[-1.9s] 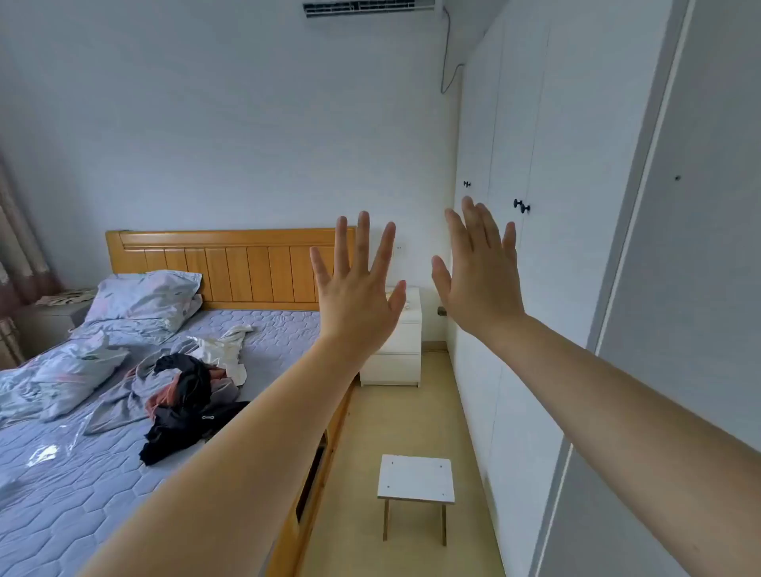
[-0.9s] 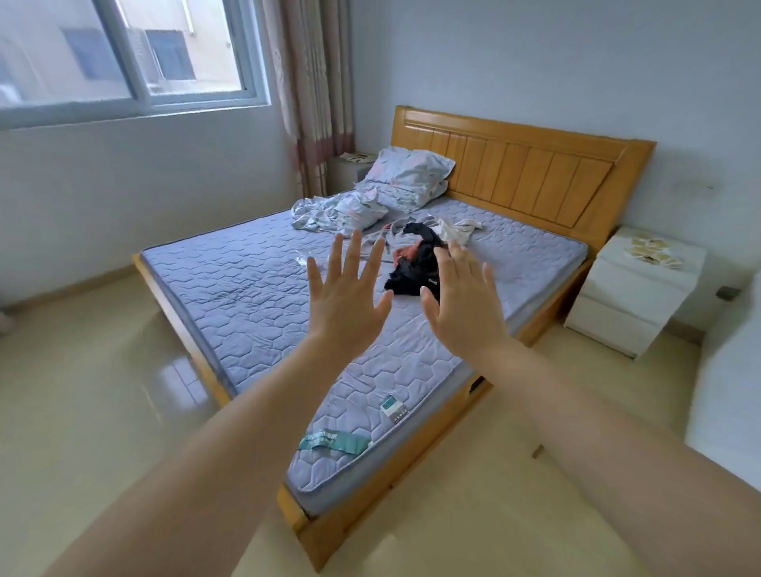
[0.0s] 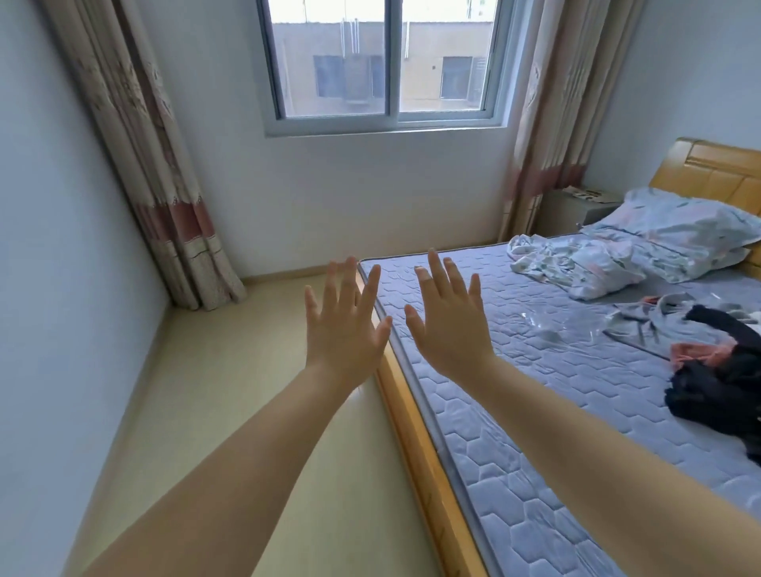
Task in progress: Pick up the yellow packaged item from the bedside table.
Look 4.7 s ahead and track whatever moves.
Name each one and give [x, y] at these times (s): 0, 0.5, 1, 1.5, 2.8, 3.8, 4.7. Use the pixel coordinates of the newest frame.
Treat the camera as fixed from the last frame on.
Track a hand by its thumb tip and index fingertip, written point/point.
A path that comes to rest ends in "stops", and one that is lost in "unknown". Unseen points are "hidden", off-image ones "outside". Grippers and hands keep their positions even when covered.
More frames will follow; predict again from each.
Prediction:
left hand: [387, 316]/[372, 267] [310, 211]/[301, 182] [294, 171]/[291, 153] [327, 155]/[327, 143] [464, 141]/[471, 135] [570, 144]/[577, 139] [584, 186]/[589, 184]
right hand: [410, 305]/[420, 278] [321, 204]/[331, 195] [304, 166]/[316, 165] [334, 154]/[343, 150] [470, 139]/[479, 140] [577, 141]/[586, 141] [594, 191]/[599, 195]

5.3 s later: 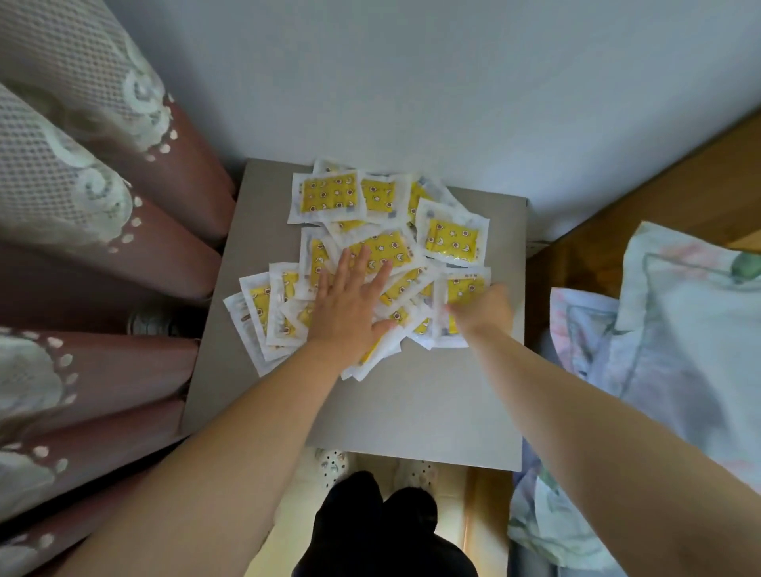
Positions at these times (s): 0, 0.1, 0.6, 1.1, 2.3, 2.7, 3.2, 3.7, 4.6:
stack of yellow packets: [461, 306] [467, 310] [458, 250] [454, 254] [487, 279] [483, 274] [482, 277] [477, 307] outside
stack of yellow packets: [383, 252] [383, 252] [383, 252] [383, 252] [369, 239] [333, 228] [333, 225] [339, 254] outside
left hand: [396, 313]/[384, 254] [396, 313]/[384, 256] [392, 314]/[380, 268] [392, 313]/[383, 257] [364, 236]/[354, 232] [339, 219]/[327, 211] [325, 217]/[325, 188] [333, 252]/[324, 246] outside
right hand: [444, 307]/[478, 296] [462, 310]/[472, 308] [448, 242]/[457, 237] [450, 254]/[467, 245] [480, 272]/[489, 284] [480, 265]/[491, 280] [479, 266]/[492, 278] [463, 306]/[461, 306] outside

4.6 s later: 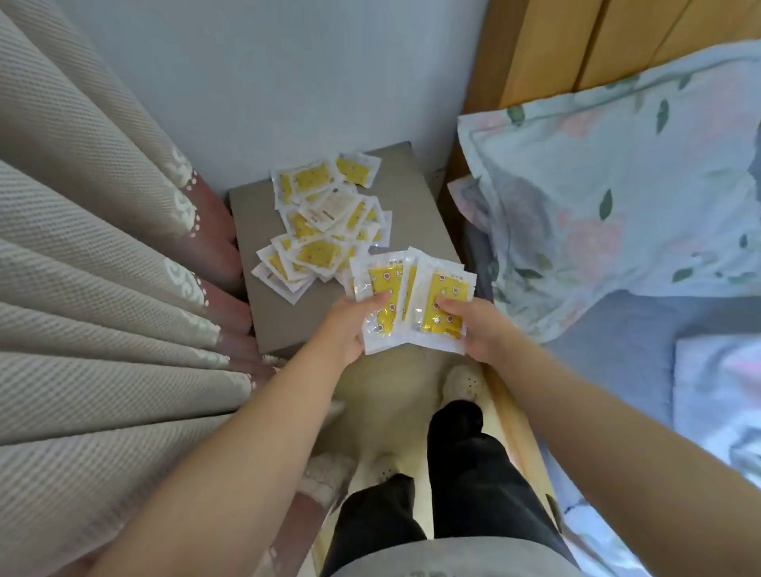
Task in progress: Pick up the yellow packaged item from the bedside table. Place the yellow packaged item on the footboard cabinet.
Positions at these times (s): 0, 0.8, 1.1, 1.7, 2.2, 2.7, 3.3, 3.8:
stack of yellow packets: [442, 305] outside outside outside hidden hidden hidden hidden
stack of yellow packets: [383, 299] outside outside hidden hidden hidden hidden hidden
left hand: [392, 298]/[392, 287] outside outside outside unknown
right hand: [430, 304]/[428, 299] outside outside outside unknown

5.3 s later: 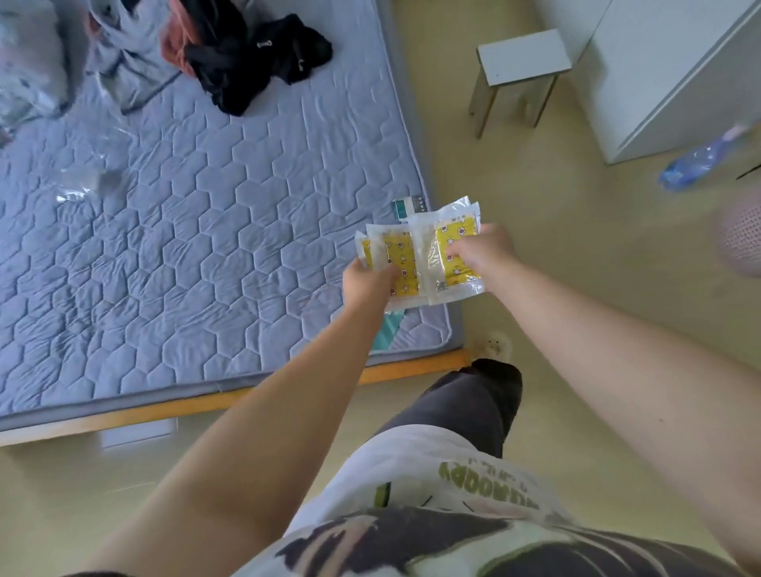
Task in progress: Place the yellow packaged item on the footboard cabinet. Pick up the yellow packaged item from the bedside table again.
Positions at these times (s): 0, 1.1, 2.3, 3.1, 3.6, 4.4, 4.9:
stack of yellow packets: [452, 251] outside outside outside outside hidden hidden
stack of yellow packets: [395, 264] outside outside outside outside hidden hidden
left hand: [398, 269]/[390, 262] outside outside outside outside outside outside
right hand: [446, 251]/[453, 241] outside outside outside outside outside outside

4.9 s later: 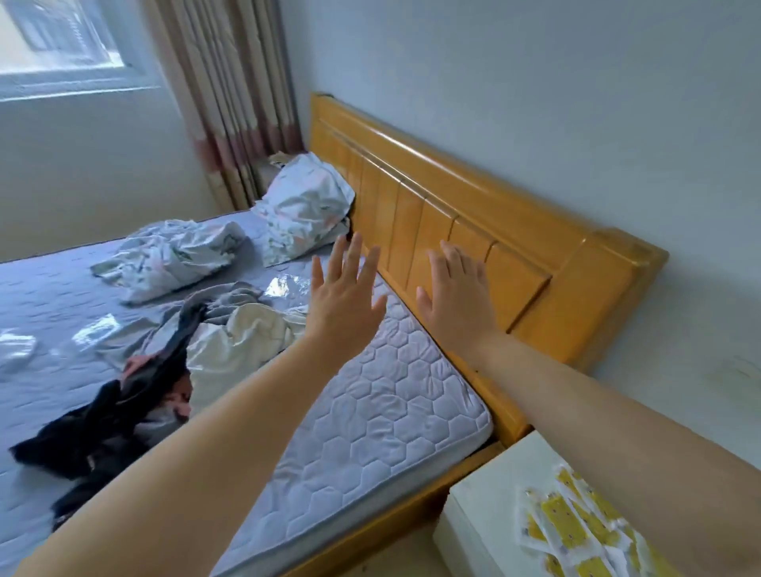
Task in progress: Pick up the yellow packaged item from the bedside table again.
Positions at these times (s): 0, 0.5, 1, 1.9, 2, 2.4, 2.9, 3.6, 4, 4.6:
left hand: [386, 290]/[373, 239] [82, 284]/[42, 236] outside unknown
right hand: [422, 291]/[433, 256] [124, 280]/[124, 239] outside outside outside unknown

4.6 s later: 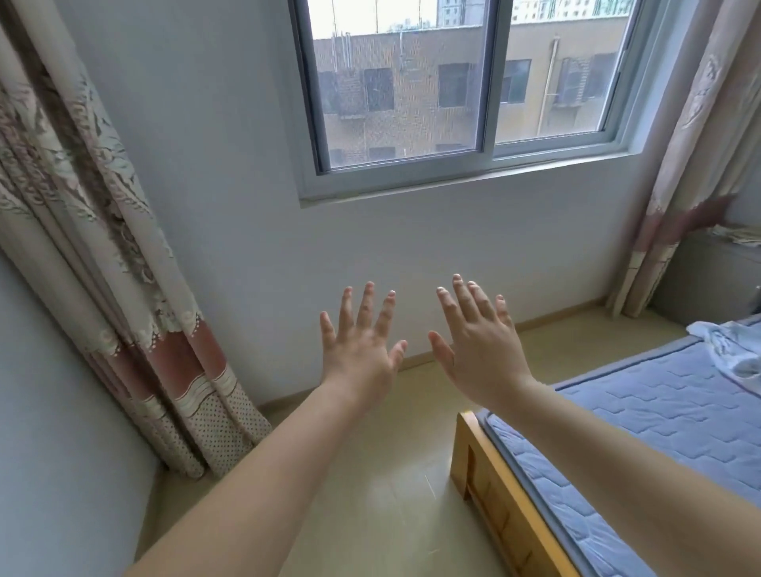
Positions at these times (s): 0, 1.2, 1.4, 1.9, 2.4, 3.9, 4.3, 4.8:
left hand: [403, 334]/[389, 284] [506, 187]/[514, 170] [547, 188]/[557, 172] [639, 177]/[651, 163] [724, 165]/[737, 152] [760, 234]/[759, 228] stops
right hand: [432, 331]/[446, 299] [513, 185]/[529, 185] [554, 185]/[570, 186] [650, 171]/[668, 173] [733, 163]/[752, 157] outside outside outside

